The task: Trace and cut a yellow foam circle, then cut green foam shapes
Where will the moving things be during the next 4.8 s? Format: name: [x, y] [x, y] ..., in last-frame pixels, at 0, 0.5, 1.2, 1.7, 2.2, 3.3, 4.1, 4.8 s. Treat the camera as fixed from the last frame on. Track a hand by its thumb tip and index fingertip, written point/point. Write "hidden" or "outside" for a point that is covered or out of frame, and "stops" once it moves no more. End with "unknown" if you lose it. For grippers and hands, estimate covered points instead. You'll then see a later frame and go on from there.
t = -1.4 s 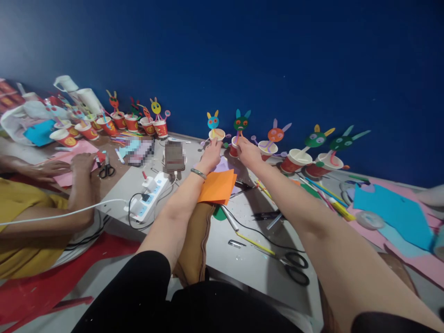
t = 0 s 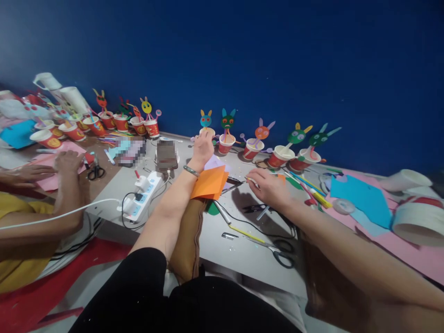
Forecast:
stack of orange sheets: [210, 182] [210, 182] [210, 182] [226, 173] [264, 200] [375, 194] [372, 198] [372, 198]
left hand: [209, 139]/[214, 138] [222, 147]/[225, 144] [205, 185]/[198, 164] [221, 177]/[223, 167] [274, 233]/[261, 206] [208, 258]/[206, 244] [193, 255]/[201, 237] [189, 238]/[200, 235]
right hand: [249, 180]/[244, 178] [269, 215]/[263, 214] [224, 195]/[227, 201] [243, 205]/[243, 197] [274, 240]/[269, 223] [383, 191]/[368, 207] [268, 241]/[264, 237] [291, 234]/[284, 230]

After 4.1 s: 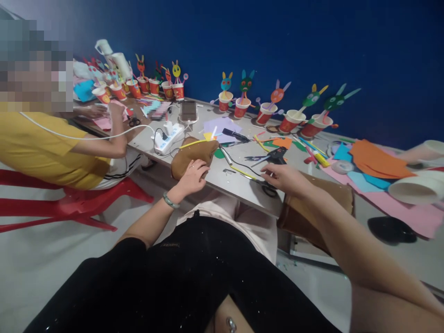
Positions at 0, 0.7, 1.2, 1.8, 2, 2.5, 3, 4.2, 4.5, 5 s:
black glue gun: [276, 156] [276, 156] [276, 156] [280, 154] [280, 154] [280, 155] [284, 152] [300, 155] stops
thick black marker: [234, 134] [234, 134] [234, 134] [241, 135] [244, 136] [235, 129] [226, 129] [219, 131] [222, 128] [228, 123]
slim dark pen: [231, 144] [231, 144] [231, 144] [231, 144] [231, 144] [231, 144] [231, 144] [243, 143] [248, 140] [258, 134]
left hand: [202, 179]/[209, 170] [200, 167]/[209, 169] [201, 170]/[208, 169] [228, 135]/[231, 132] [234, 135]/[237, 135] [225, 130]/[227, 129] [218, 132]/[219, 128] [231, 146]/[231, 147] [225, 123]/[227, 123] [218, 131]/[218, 129]
right hand: [262, 175]/[259, 175] [283, 171]/[278, 171] [275, 160]/[287, 148] [280, 161]/[289, 148] [279, 162]/[288, 149] [278, 164]/[289, 150] [283, 160]/[294, 148] [263, 159]/[262, 159] [265, 165]/[263, 164] [265, 162]/[264, 163]

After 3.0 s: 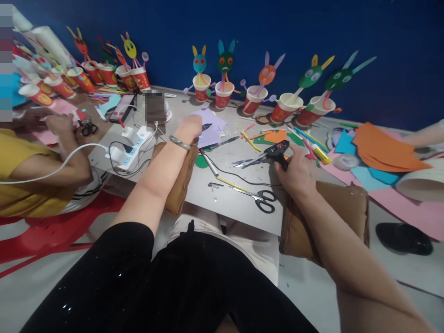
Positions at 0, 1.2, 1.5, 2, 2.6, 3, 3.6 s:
black glue gun: [277, 153] [296, 154] stops
thick black marker: [205, 128] [196, 131] [200, 127] [207, 121] [259, 132] [318, 139] [316, 164]
slim dark pen: [228, 142] [227, 146] [232, 143] [244, 137] [264, 126] [245, 130] [260, 152]
metal drawing compass: [247, 162] [242, 164] [248, 163] [251, 161] [255, 161] stops
left hand: [196, 132]/[198, 125] [214, 149]/[214, 149] [203, 121]/[206, 118] [196, 131]/[197, 127] [266, 145]/[250, 139] [232, 137]/[238, 132] [244, 148]/[250, 140]
right hand: [277, 162]/[288, 145] [253, 162]/[252, 161] [256, 168]/[254, 166] [256, 166]/[255, 165] [246, 156]/[247, 145] [312, 148]/[322, 150] unknown

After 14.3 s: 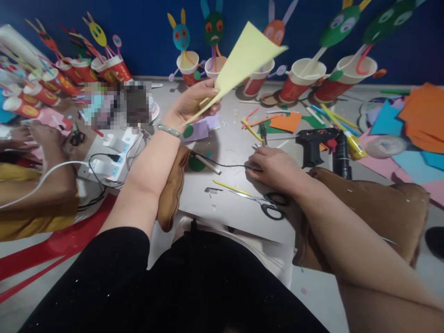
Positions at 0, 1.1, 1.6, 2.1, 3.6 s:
pale yellow sheet: [243, 61] [230, 159] [238, 161] stops
metal drawing compass: [258, 151] [259, 144] [265, 143] [284, 123] [283, 136]
left hand: [221, 91]/[218, 90] [220, 142]/[222, 143] [232, 139]/[239, 140] [228, 140]/[244, 137] [225, 170]/[241, 158]
right hand: [250, 166]/[250, 166] [265, 156]/[266, 157] [267, 147]/[271, 148] [276, 143]/[282, 140] [242, 194]/[236, 198]

